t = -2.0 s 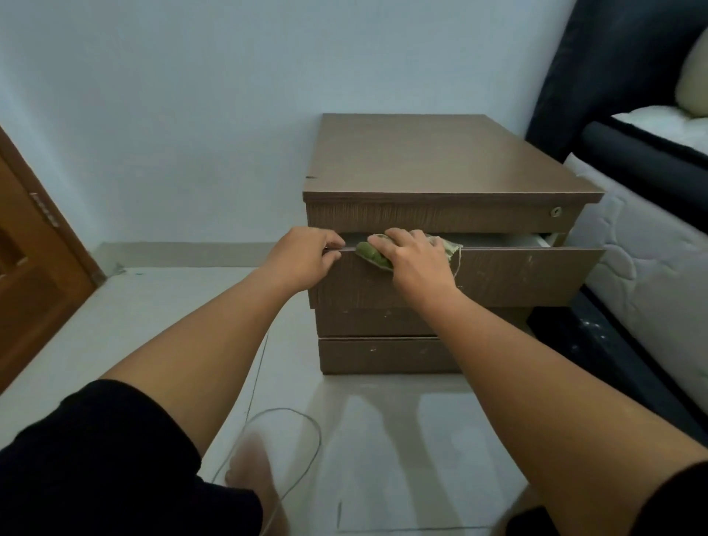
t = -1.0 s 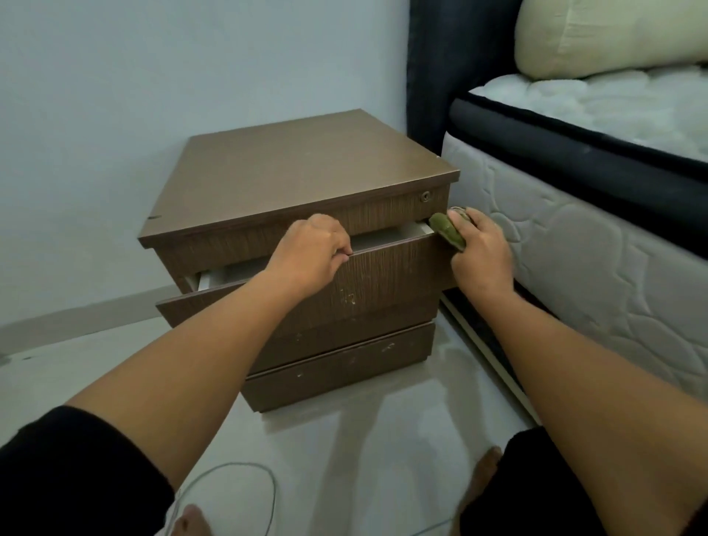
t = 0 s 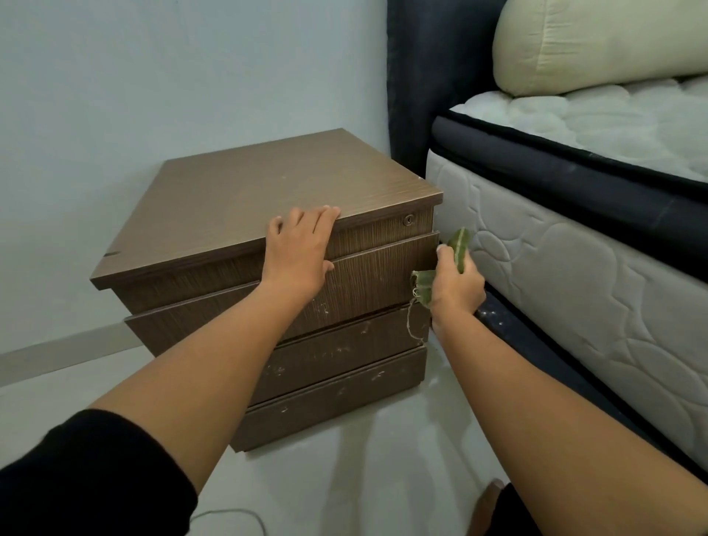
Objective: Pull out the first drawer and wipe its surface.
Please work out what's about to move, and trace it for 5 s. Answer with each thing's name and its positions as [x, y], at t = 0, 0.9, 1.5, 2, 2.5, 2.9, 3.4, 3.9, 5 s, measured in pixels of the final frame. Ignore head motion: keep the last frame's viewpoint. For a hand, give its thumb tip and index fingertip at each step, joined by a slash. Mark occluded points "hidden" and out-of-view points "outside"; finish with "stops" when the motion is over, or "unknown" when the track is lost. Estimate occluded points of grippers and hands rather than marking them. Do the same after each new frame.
green cleaning cloth: [442, 265] [412, 260] [328, 289] [214, 318] [138, 340] [112, 369] [177, 342] [221, 338] [400, 292]
left hand: [333, 258]/[334, 203] [299, 231]/[300, 203] [231, 238]/[238, 216] [168, 249]/[182, 231] [123, 262]/[146, 256] [138, 289]/[136, 242] [147, 317]/[136, 242] [178, 306]/[163, 236] [327, 275]/[331, 205]
right hand: [447, 246]/[455, 242] [427, 246]/[425, 241] [339, 271]/[337, 267] [226, 297]/[222, 296] [148, 318]/[149, 314] [128, 401]/[116, 397] [167, 373]/[176, 373] [224, 370]/[236, 373] [401, 314]/[397, 317]

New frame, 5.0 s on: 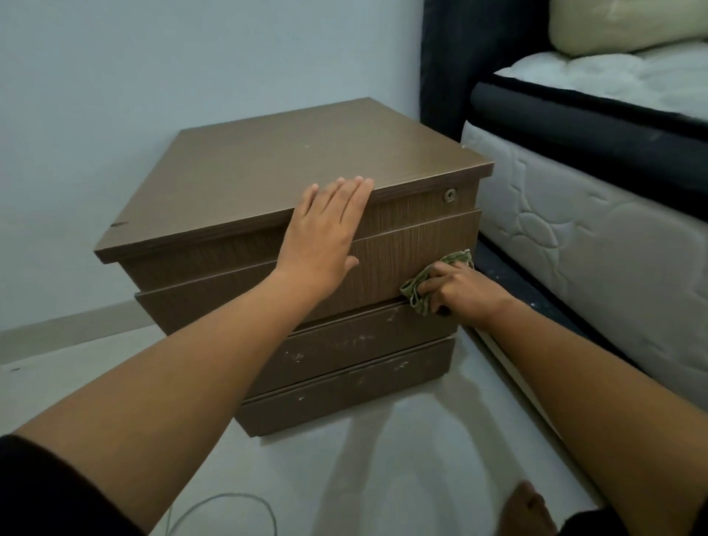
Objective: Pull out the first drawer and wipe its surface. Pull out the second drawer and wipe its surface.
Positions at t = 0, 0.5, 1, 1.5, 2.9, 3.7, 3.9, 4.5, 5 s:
green cleaning cloth: [435, 277] [477, 277] [475, 334] [470, 343] [437, 303] [340, 330] [307, 338] [275, 345] [217, 361]
brown wooden drawer: [343, 341] [343, 341] [338, 346] [334, 349] [333, 368] stops
left hand: [357, 256]/[365, 174] [380, 258]/[389, 179] [380, 347]/[389, 306] [386, 343]/[373, 297] [309, 238]/[293, 193] [254, 240]/[245, 201] [224, 245]/[216, 206] [209, 252]/[203, 213] [205, 257]/[204, 213]
right hand: [436, 302]/[430, 305] [477, 299]/[467, 295] [475, 330]/[454, 280] [465, 335]/[450, 283] [449, 305]/[444, 288] [350, 339]/[350, 318] [318, 348]/[318, 325] [284, 347]/[280, 331] [229, 367]/[224, 353]

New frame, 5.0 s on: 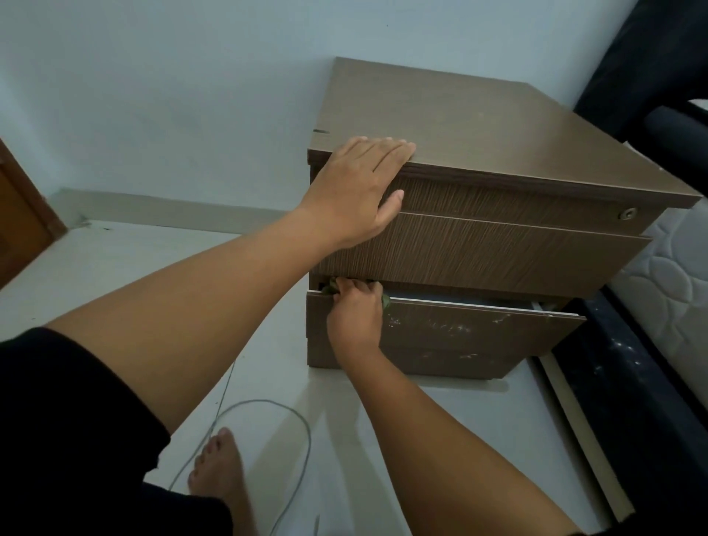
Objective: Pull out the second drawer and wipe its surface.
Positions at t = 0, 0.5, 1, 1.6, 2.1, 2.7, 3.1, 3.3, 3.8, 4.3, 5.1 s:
green cleaning cloth: [334, 288] [290, 298] [362, 366] [401, 362] [366, 315] [346, 289] [380, 297] [412, 299] [503, 308] [555, 314] [545, 358]
brown wooden drawer: [439, 328] [439, 328] [438, 328] [436, 319] stops
left hand: [398, 190]/[402, 148] [370, 199]/[396, 148] [332, 295]/[356, 256] [318, 301]/[366, 249] [305, 299]/[319, 272] [299, 307]/[308, 297] [318, 311]/[318, 293] [333, 311]/[304, 281] [405, 328]/[384, 286] [436, 332]/[431, 285] [431, 333]/[434, 286]
right hand: [346, 298]/[340, 284] [298, 304]/[281, 295] [369, 352]/[372, 323] [410, 332]/[448, 305] [372, 324]/[366, 303] [317, 310]/[315, 306] [358, 315]/[355, 316] [392, 316]/[386, 318] [478, 328]/[468, 327] [529, 336]/[522, 328] [563, 352]/[575, 341]

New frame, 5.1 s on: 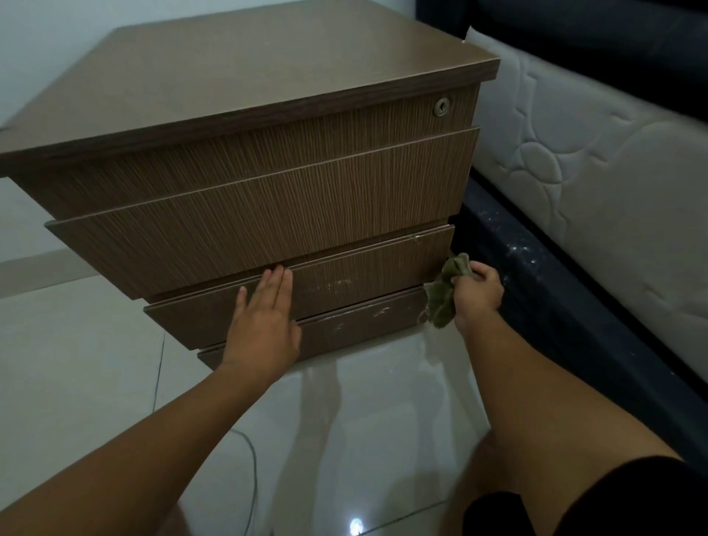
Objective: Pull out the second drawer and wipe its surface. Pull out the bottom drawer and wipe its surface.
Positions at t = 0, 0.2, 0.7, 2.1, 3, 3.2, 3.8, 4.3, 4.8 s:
green cleaning cloth: [445, 290] [434, 284] [374, 298] [187, 336] [259, 397] [283, 392] [292, 386] [244, 375] [201, 382]
brown wooden drawer: [322, 333] [322, 333] [322, 333] [322, 333] [315, 335] [322, 333] [327, 339] [318, 356] [318, 355]
left hand: [297, 314]/[286, 262] [291, 315]/[287, 263] [277, 314]/[279, 263] [152, 339]/[167, 299] [180, 379]/[182, 348] [203, 381]/[200, 341] [210, 386]/[206, 342] [189, 389]/[191, 357] [183, 386]/[192, 360]
right hand: [458, 278]/[469, 261] [447, 272]/[460, 255] [378, 298]/[391, 276] [174, 348]/[178, 340] [235, 370]/[257, 334] [255, 373]/[273, 326] [268, 377]/[275, 337] [232, 360]/[229, 341] [205, 372]/[196, 365]

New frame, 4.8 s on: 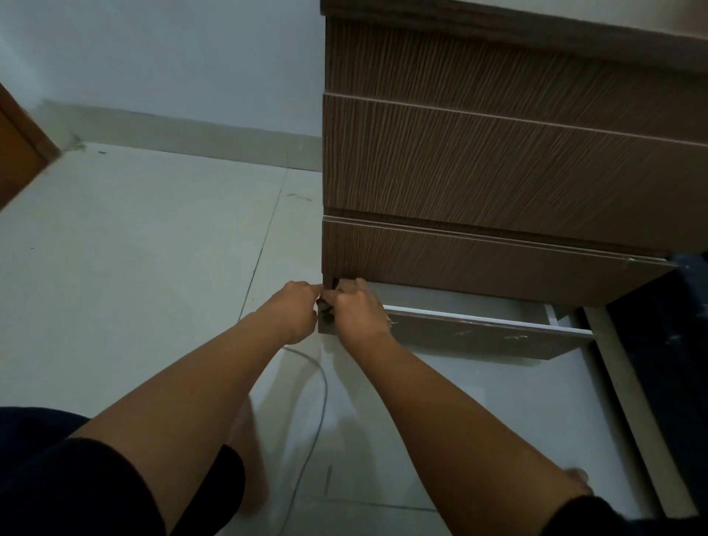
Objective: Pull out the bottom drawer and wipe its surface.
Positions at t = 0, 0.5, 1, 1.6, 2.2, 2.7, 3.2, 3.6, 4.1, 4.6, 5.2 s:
green cleaning cloth: [329, 309] [405, 319] [473, 327] [544, 333] [553, 368] [539, 340] [550, 329] [515, 322] [421, 313] [323, 307] [304, 343]
brown wooden drawer: [448, 333] [452, 332] [449, 333] [447, 332] [452, 333] [449, 313] stops
left hand: [311, 307]/[319, 284] [334, 305]/[348, 298] [380, 316]/[397, 307] [433, 324]/[446, 316] [448, 319]/[467, 310] [437, 303]/[456, 290] [442, 309]/[475, 292] [419, 282]/[461, 262] [354, 268]/[409, 241] [321, 261]/[374, 232] [328, 262]/[372, 232]
right hand: [338, 302]/[326, 290] [414, 318]/[396, 300] [481, 328]/[462, 313] [561, 339]/[541, 313] [582, 359]/[585, 351] [560, 327]/[562, 319] [577, 327]/[585, 321] [532, 326]/[545, 316] [440, 313]/[450, 305] [338, 303]/[351, 294] [321, 335]/[306, 334]

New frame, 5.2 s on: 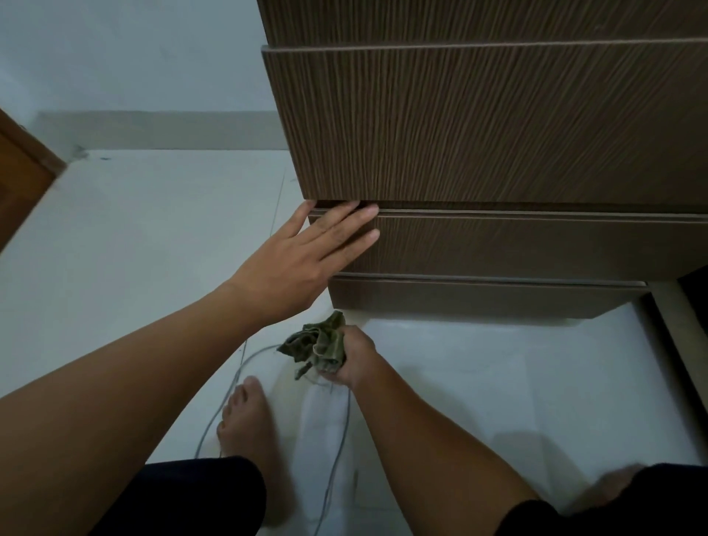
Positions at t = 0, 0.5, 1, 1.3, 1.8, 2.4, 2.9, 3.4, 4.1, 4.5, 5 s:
green cleaning cloth: [316, 345] [335, 308] [337, 304] [342, 303] [385, 306] [511, 314] [594, 313] outside [697, 326] [698, 285] outside
left hand: [325, 261]/[371, 222] [325, 262]/[373, 222] [331, 263]/[376, 222] [333, 262]/[374, 221] [355, 261]/[403, 222] [454, 266]/[502, 224] [462, 268]/[507, 228] [489, 301]/[517, 260] outside/[665, 237] [706, 143]/[656, 171] unknown
right hand: [333, 335]/[318, 335] [352, 304]/[340, 292] [357, 301]/[348, 295] [361, 297]/[354, 295] [410, 305]/[403, 306] [550, 317]/[538, 310] [619, 312]/[612, 302] outside outside outside unknown

